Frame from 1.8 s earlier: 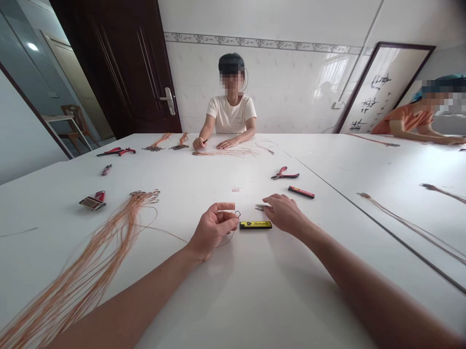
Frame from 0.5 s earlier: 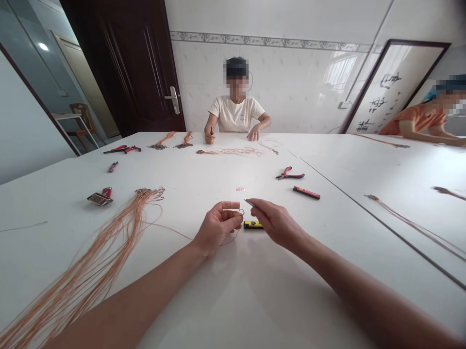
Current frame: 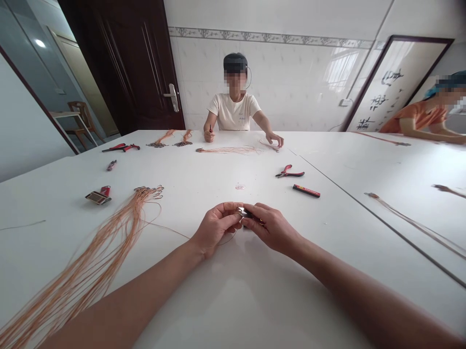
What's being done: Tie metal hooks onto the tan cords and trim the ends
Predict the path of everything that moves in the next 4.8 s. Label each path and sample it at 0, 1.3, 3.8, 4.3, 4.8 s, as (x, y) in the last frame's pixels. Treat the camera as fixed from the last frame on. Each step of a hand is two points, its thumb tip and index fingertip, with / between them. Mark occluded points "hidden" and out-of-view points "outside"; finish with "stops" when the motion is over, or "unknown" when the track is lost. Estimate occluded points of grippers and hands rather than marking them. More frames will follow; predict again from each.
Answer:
pink-handled thread snips: (250, 215) hidden (279, 211) stops
left hand: (242, 214)/(245, 209) (245, 221)/(242, 209) (238, 224)/(240, 215) (240, 219)/(240, 213) (216, 200)/(217, 191)
right hand: (246, 219)/(238, 215) (260, 205)/(259, 203) (379, 186)/(381, 190) (357, 184)/(356, 185) (236, 229)/(228, 230)

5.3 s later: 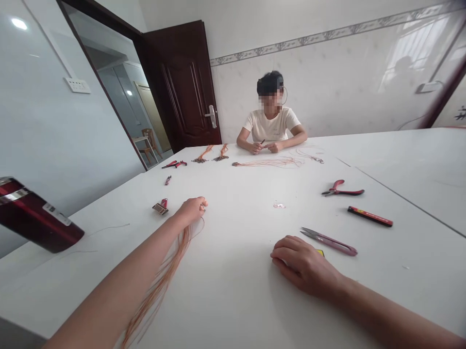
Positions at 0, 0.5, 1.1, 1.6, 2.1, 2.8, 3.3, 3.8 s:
pink-handled thread snips: (330, 241) (330, 241) (330, 241) (330, 241) (316, 232) (293, 237) (292, 240) (314, 225)
tan cord with metal hook: hidden (227, 192) (281, 236) (278, 231) (277, 229) (283, 237) (285, 240) (280, 232)
left hand: (201, 208)/(208, 207) (230, 196)/(235, 186) (280, 237)/(274, 221) (277, 234)/(272, 221) (276, 233)/(272, 222) (284, 237)/(287, 229) (285, 239)/(287, 235) (281, 237)/(279, 226)
right hand: (281, 260)/(274, 266) (283, 246)/(275, 244) (288, 236)/(287, 242) (296, 236)/(294, 241) (317, 231)/(320, 234) (297, 241)/(285, 225) (297, 242)/(285, 232) (313, 224)/(312, 225)

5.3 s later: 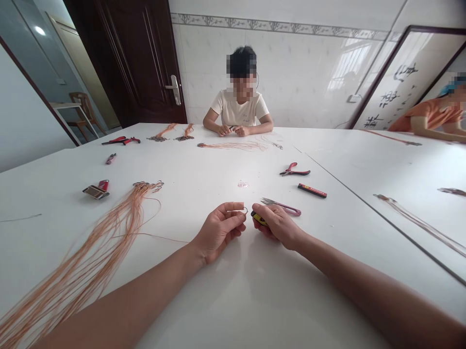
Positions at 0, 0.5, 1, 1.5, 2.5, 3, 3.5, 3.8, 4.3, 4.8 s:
left hand: (245, 215)/(243, 208) (246, 217)/(245, 210) (245, 217)/(243, 209) (245, 216)/(243, 208) (251, 228)/(253, 222) (260, 232)/(257, 224) (252, 234)/(255, 229) (242, 224)/(246, 213) (151, 191)/(154, 178) (151, 192)/(152, 180)
right hand: (254, 206)/(261, 229) (256, 209)/(262, 229) (259, 199)/(262, 218) (258, 213)/(251, 212) unknown

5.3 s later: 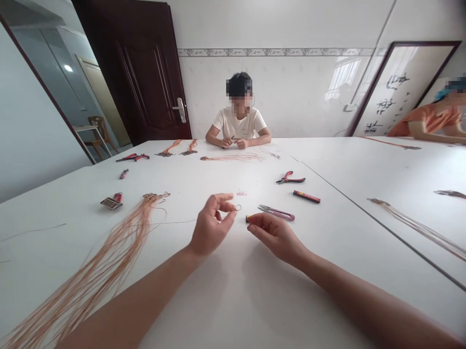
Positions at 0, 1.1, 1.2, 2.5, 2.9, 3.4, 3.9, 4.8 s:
pink-handled thread snips: (277, 212) (277, 212) (277, 212) (259, 216) (254, 221) (272, 207) (277, 209) (287, 214)
tan cord with metal hook: (237, 207) (251, 226) (250, 224) (242, 216) (245, 221) stops
left hand: (232, 210)/(229, 196) (251, 230)/(249, 218) (248, 227)/(247, 217) (243, 218)/(243, 211) (246, 223)/(251, 216) (245, 221)/(245, 214) stops
right hand: (253, 226)/(248, 222) (256, 229)/(256, 234) (260, 224)/(259, 226) (259, 222)/(253, 207) (255, 229)/(249, 212) (270, 212)/(268, 203) (264, 219)/(260, 207) (259, 215)/(261, 237)

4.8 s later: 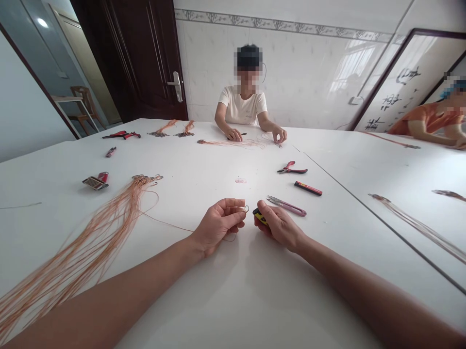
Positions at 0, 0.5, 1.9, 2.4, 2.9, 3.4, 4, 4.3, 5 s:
tan cord with metal hook: (245, 209) (248, 212) (248, 214) (359, 179) hidden hidden hidden hidden hidden
left hand: (247, 211)/(245, 205) (248, 214)/(246, 207) (249, 217)/(248, 208) (243, 218)/(249, 210) (246, 219)/(247, 211) (251, 219)/(250, 215) (231, 214)/(236, 204) (171, 178)/(176, 172) (156, 180)/(157, 173)
right hand: (259, 205)/(260, 228) (256, 207)/(260, 228) (257, 215)/(252, 215) (413, 157)/(416, 166) unknown

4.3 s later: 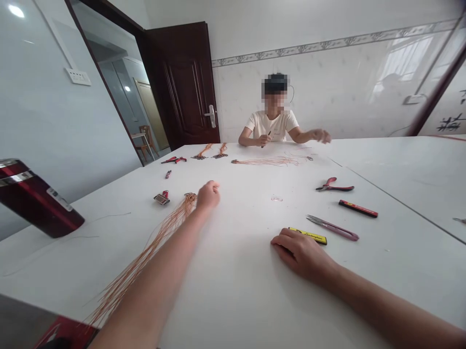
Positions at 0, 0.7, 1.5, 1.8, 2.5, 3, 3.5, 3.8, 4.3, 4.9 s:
pink-handled thread snips: (333, 228) (333, 228) (333, 228) (333, 228) (333, 228) (333, 228) (322, 214) (309, 215) (299, 224) (322, 213)
tan cord with metal hook: hidden hidden (197, 186) (258, 195) (290, 228) (285, 221) (286, 222) (285, 220) (289, 224) (289, 224)
left hand: (218, 193)/(221, 188) (204, 194)/(205, 189) (195, 189)/(197, 182) (252, 197)/(249, 186) (290, 230)/(286, 219) (284, 224)/(278, 213) (285, 225)/(281, 215) (285, 222)/(281, 212) (289, 225)/(285, 214) (289, 227)/(285, 216)
right hand: (280, 245)/(274, 250) (281, 243)/(275, 249) (283, 244)/(276, 249) (289, 232)/(281, 231) (299, 231)/(292, 224) (322, 216)/(317, 213) (320, 215)/(315, 216) (309, 222)/(297, 208) (300, 232)/(288, 218) (317, 214)/(316, 213)

